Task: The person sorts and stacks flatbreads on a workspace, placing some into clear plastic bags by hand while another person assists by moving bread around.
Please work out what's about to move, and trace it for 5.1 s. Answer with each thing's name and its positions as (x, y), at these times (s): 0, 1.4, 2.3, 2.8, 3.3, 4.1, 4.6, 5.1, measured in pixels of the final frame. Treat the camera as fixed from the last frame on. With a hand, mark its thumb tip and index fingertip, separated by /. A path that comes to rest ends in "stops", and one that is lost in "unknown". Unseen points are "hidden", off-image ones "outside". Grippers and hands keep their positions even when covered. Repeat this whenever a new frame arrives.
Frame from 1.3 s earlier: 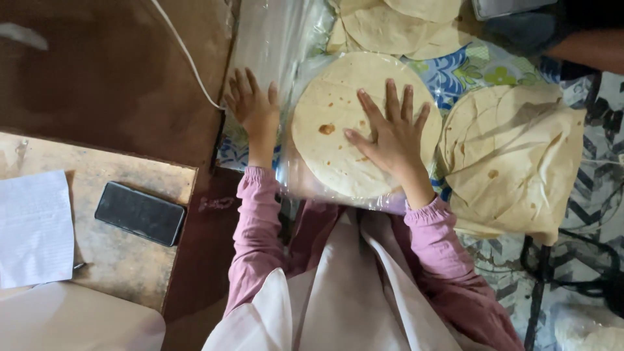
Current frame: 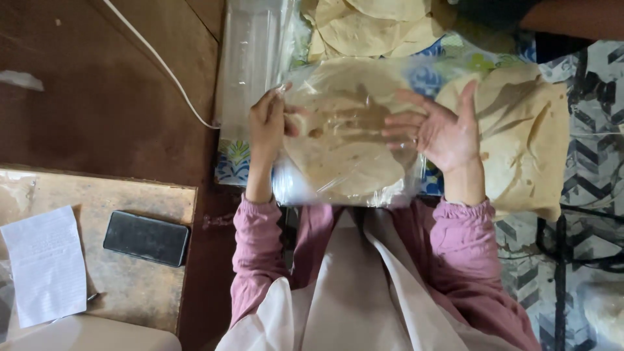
clear plastic sheet: (351, 132) (350, 126) (344, 129) (355, 119) stops
round flatbread with small brown spots: (517, 144) (517, 144) (517, 144) (517, 144) (531, 156) (456, 167) (411, 178) (348, 195)
left hand: (277, 93)/(292, 84) (284, 50)/(273, 38) (288, 179)/(262, 150) (339, 122)/(317, 91) (354, 130)/(312, 96) (421, 186)/(420, 166) (360, 160)/(365, 164) (284, 185)/(295, 191)
right hand: (472, 86)/(399, 98) (416, 121)/(423, 94) (410, 175)/(407, 153) (363, 120)/(393, 83) (486, 128)/(529, 113) (479, 169)/(467, 147) (451, 153)/(453, 141) (418, 163)/(419, 152)

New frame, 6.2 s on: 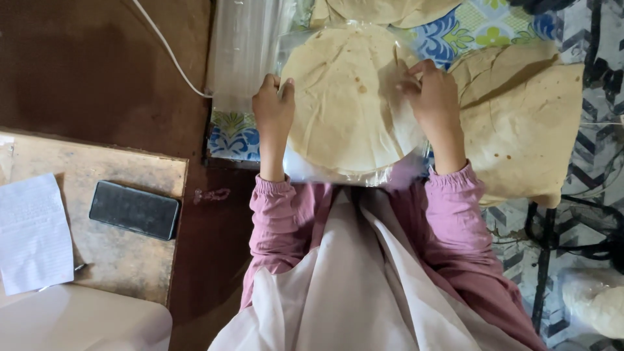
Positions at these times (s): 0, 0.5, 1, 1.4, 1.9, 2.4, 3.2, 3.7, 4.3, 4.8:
round flatbread with small brown spots: (351, 98) (355, 94) (361, 100) (368, 104) stops
clear plastic sheet: hidden hidden hidden (256, 43) (253, 45) (353, 60) (366, 92) (243, 160) (373, 144) (549, 132)
clear plastic sheet: hidden hidden hidden hidden hidden (332, 73) (341, 91) (233, 74) (313, 104) (260, 35)
left hand: (290, 79)/(281, 87) (290, 77)/(282, 87) (297, 84)/(281, 76) (363, 105)/(327, 59) (256, 78)/(248, 70) (335, 140)/(328, 124) (252, 179)/(239, 177) (198, 187)/(193, 188) (304, 145)/(287, 154) (281, 11)/outside
right hand: (401, 83)/(414, 73) (431, 61)/(432, 63) (432, 73)/(441, 60) (367, 103)/(395, 47) (362, 108)/(396, 53) (371, 115)/(366, 114) (436, 72)/(438, 66) (305, 32)/(277, 25) (464, 97)/(456, 97) (590, 118)/(598, 112)

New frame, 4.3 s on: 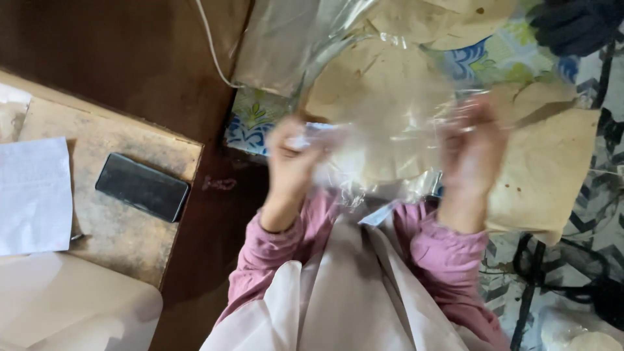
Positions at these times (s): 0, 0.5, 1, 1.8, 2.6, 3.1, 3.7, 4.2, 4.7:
clear plastic sheet: (385, 141) (553, 158) (372, 162) (383, 111) (375, 114) (382, 108) (377, 107) (376, 105) (376, 116)
clear plastic sheet: (341, 83) (286, 23) (276, 20) stops
left hand: (316, 135)/(299, 140) (312, 4)/outside (329, 54)/(370, 59) (343, 74)/(324, 35) (309, 38)/(297, 34) (314, 71)/(309, 68) (316, 116)/(302, 75) (311, 133)/(286, 86) (368, 94)/(338, 59)
right hand: (478, 113)/(471, 111) (598, 150)/(607, 146) (393, 168)/(375, 172) (452, 50)/(460, 40) (448, 98)/(486, 58) (456, 100)/(465, 85) (448, 100)/(451, 85) (446, 103)/(452, 82) (421, 89)/(453, 61)

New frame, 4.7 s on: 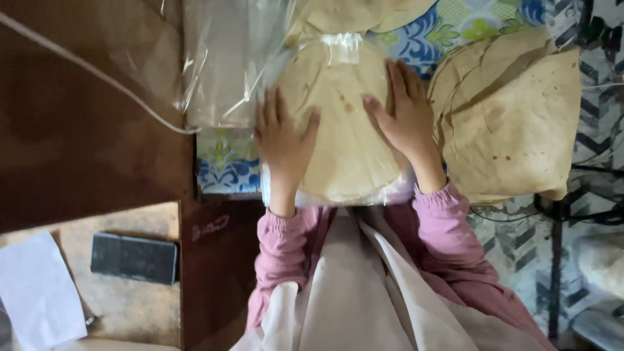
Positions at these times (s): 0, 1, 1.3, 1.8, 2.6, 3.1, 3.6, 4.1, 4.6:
clear plastic sheet: (339, 119) (324, 120) stops
creased flatbread with large brown patch: (517, 127) (517, 127) (532, 135) (531, 93) (620, 70) (407, 213) (326, 125) (331, 111) (336, 96)
left hand: (317, 112)/(277, 86) (305, 119)/(281, 94) (317, 116)/(283, 87) (275, 149)/(245, 119) (370, 188)/(340, 127) (315, 225)/(310, 206) (263, 112)/(253, 114) (269, 143)/(242, 119) (271, 147)/(253, 134)
right hand: (369, 92)/(394, 55) (494, 137)/(546, 105) (525, 126)/(541, 112) (588, 71)/(588, 73) outside/(615, 132) (463, 188)/(447, 185) (379, 99)/(380, 65) (392, 129)/(394, 91) (361, 67)/(340, 51)

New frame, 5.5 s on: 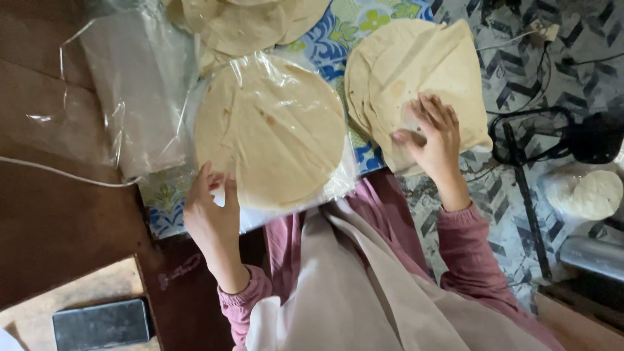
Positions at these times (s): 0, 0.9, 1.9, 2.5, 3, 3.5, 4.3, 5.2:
plain pale round flatbread: (434, 93) (437, 83) (445, 74) (490, 51) outside (398, 288) (276, 189) (242, 141)
left hand: (232, 177)/(210, 164) (309, 237)/(301, 223) (369, 225)/(367, 200) (423, 148)/(404, 102) (425, 137)/(401, 98) (281, 316)/(301, 186) (197, 179)/(200, 180) (222, 176)/(198, 164)
right hand: (398, 133)/(411, 104) (441, 78)/(439, 78) (413, 62)/(413, 66) (511, 24)/(507, 10) (527, 58)/(520, 50) (482, 310)/(447, 284) (336, 69)/(331, 74) (318, 124)/(308, 81)

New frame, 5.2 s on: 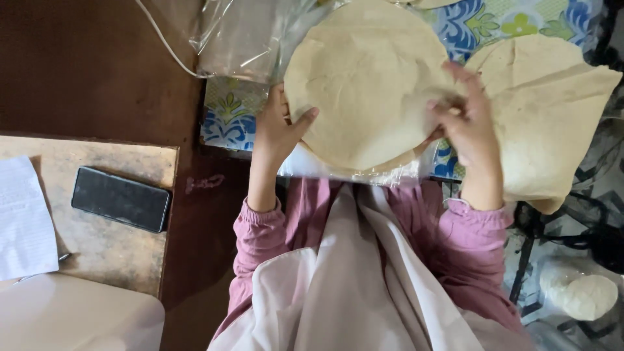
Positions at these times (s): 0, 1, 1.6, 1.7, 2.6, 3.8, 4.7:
clear plastic sheet: (244, 39) (273, 6) (346, 138) (365, 101) (363, 93) (363, 89) (367, 101)
left hand: (316, 109)/(298, 86) (276, 73)/(275, 70) (295, 53)/(305, 68) (276, 21)/(286, 42) (291, 23)/(276, 27) (287, 64)/(271, 33) (377, 131)/(352, 54)
right hand: (430, 111)/(448, 65) (360, 152)/(386, 93) (450, 130)/(397, 136) (484, 75)/(396, 93) (439, 87)/(465, 58) (441, 58)/(441, 42) (369, 112)/(395, 57)

